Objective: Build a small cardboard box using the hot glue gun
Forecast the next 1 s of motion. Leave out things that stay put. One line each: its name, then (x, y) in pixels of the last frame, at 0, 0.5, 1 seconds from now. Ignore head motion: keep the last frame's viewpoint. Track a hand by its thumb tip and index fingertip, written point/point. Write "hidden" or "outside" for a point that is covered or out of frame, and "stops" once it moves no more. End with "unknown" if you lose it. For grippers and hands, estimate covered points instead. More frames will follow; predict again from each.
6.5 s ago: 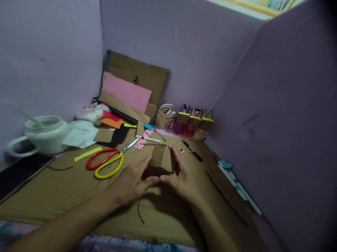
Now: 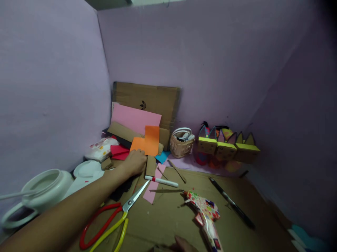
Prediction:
left hand: (145, 164)/(144, 160) (128, 157)/(130, 157) unknown

